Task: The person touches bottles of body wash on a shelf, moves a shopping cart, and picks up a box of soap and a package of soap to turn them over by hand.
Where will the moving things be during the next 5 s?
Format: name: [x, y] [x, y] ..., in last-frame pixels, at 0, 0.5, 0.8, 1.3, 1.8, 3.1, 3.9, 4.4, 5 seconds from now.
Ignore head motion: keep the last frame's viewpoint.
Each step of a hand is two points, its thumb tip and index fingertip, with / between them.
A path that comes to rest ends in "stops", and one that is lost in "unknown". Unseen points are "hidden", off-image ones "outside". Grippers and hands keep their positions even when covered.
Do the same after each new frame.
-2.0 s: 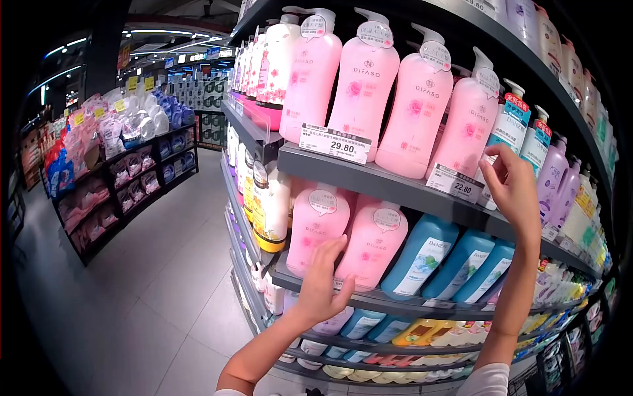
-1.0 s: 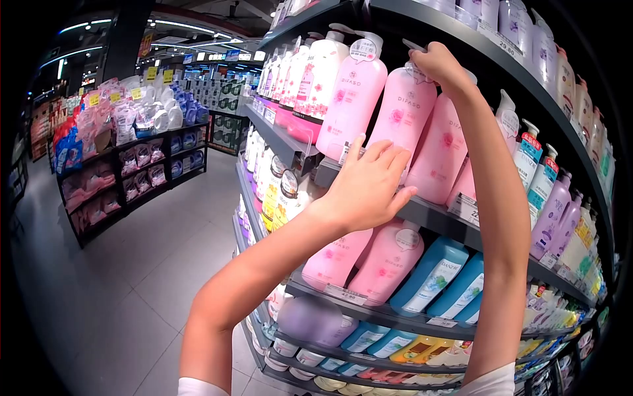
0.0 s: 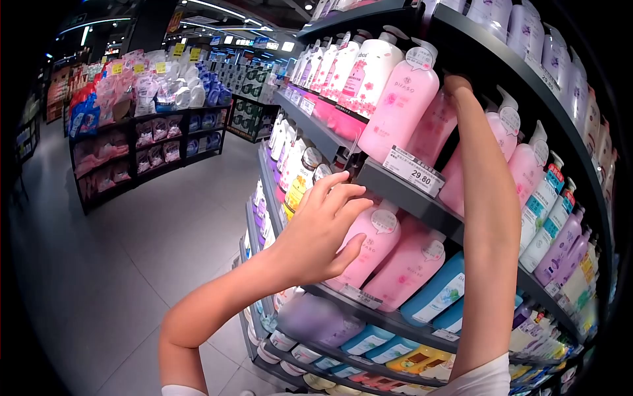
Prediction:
pink Difaso pump bottle: [400, 107] [397, 110] [423, 119] [437, 121] [436, 120] [444, 120] [421, 107] [412, 102] [414, 104]
left hand: [356, 236]/[369, 205] [360, 250]/[374, 222] [362, 250]/[375, 222] [376, 250]/[386, 223] [386, 253]/[396, 226] [442, 159]/[433, 95] [422, 146]/[410, 79] [412, 143]/[397, 78] [415, 143]/[399, 79]
right hand: [441, 76]/[441, 83] [400, 57]/[411, 70] [429, 71]/[435, 82] [446, 75]/[446, 85] [449, 67]/[455, 79] [490, 181]/[508, 173] [469, 173]/[475, 177] [498, 160]/[505, 157] [500, 184]/[547, 172]

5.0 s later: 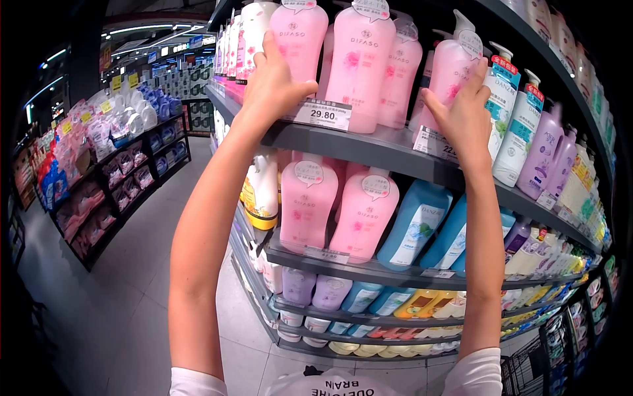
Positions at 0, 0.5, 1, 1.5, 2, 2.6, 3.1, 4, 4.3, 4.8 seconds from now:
pink Difaso pump bottle: [297, 47] [297, 47] [294, 46] [291, 46] [290, 47] [291, 46] [292, 44] [287, 45] [285, 56] [285, 56]
pink Difaso pump bottle: [451, 84] [414, 82] [404, 80] stops
left hand: [308, 83]/[265, 31] [307, 83]/[265, 33] [305, 84]/[264, 32] [304, 83]/[260, 33] [301, 80]/[254, 33] [313, 81]/[262, 29] [313, 74]/[261, 23] [309, 58]/[266, 10] [388, 59]/outside [464, 166]/[480, 130]
right hand: [427, 91]/[485, 62] [400, 92]/[429, 70] [390, 97]/[396, 79] [398, 97]/[398, 82] [401, 98]/[400, 85] [399, 99]/[401, 89] [399, 98]/[401, 90] [433, 100]/[442, 84] [503, 103]/[501, 96] [495, 120]/[518, 113]

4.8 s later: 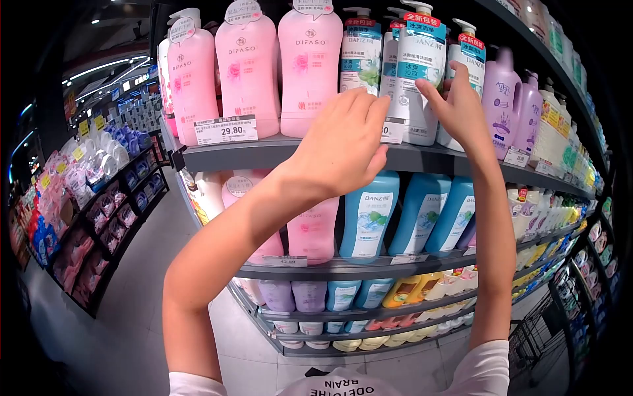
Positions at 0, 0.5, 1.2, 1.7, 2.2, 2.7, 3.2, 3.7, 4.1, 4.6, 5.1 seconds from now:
white and teal pump bottle: [360, 61] [360, 61] [370, 68] stops
left hand: [381, 144]/[389, 98] [367, 157]/[371, 113] [298, 291]/[311, 252] [298, 293]/[311, 251] [322, 261]/[337, 220] [335, 249]/[349, 208] [361, 227]/[388, 183] [365, 244]/[382, 207] [344, 262]/[362, 222] [327, 309]/[339, 278] [319, 341]/[328, 334]
right hand: [418, 82]/[450, 67] [388, 26]/[390, 16] [339, 14]/[351, 8] [359, 2]/outside outside outside [480, 64]/[492, 52] [423, 22]/[447, 7] [405, 30]/[432, 13] [406, 31]/[434, 8] [428, 23]/outside

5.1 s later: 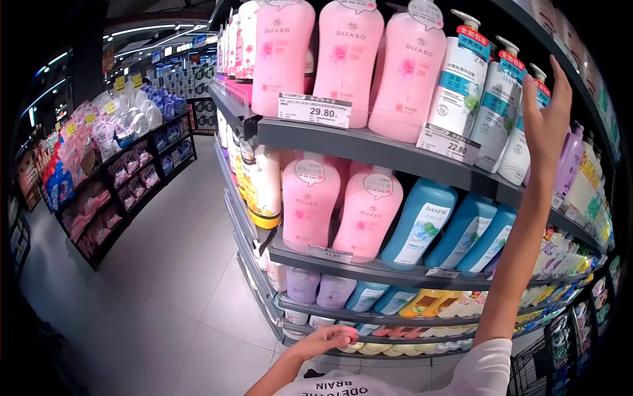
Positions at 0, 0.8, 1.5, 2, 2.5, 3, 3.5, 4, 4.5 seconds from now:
left hand: [348, 339]/[356, 333] [276, 341]/[292, 338] [290, 341]/[301, 338] [270, 330]/[283, 331] [293, 331]/[304, 338] [300, 337]/[306, 340] [287, 330]/[297, 338] [294, 331]/[302, 339] [299, 336]/[306, 337]
right hand: [529, 74]/[553, 58] [264, 349]/[263, 347] [291, 340]/[294, 336] [278, 332]/[276, 333] [298, 334]/[294, 341] [300, 337]/[298, 339] [293, 333]/[287, 338] [298, 333]/[292, 336] [300, 337]/[294, 339]

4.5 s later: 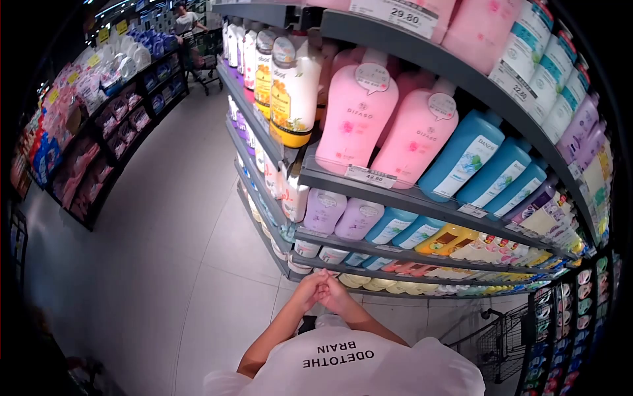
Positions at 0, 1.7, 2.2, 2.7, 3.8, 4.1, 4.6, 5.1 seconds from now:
left hand: [325, 272]/[331, 273] [313, 273]/[321, 277] [316, 276]/[327, 281] [398, 331]/[398, 335] [379, 389]/[378, 383] [379, 390]/[377, 385] [385, 392]/[385, 385] [385, 389]/[385, 384]
right hand: [324, 272]/[318, 275] [315, 270]/[312, 280] [319, 282]/[318, 289] [386, 324]/[385, 329] [377, 376]/[370, 376] [376, 377]/[372, 377] [385, 380]/[381, 379] [385, 379]/[381, 378]

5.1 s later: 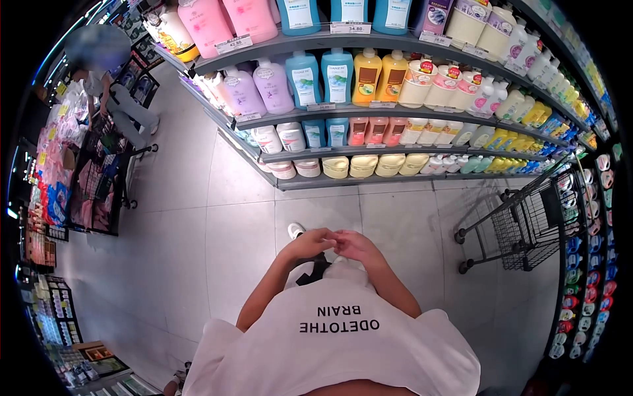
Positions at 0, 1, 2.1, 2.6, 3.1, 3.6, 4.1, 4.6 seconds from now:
left hand: [332, 242]/[335, 239] [297, 182]/[298, 180] [260, 193]/[261, 195] [256, 190]/[258, 192] [251, 198]/[254, 201] [248, 200]/[249, 203] [255, 196]/[256, 199] [269, 178]/[270, 179]
right hand: [337, 234]/[334, 233] [335, 190]/[330, 193] [285, 128]/[286, 129] [291, 136]/[292, 133] [261, 132]/[266, 133] [267, 131]/[273, 127] [263, 128]/[268, 126] [293, 150]/[300, 142]

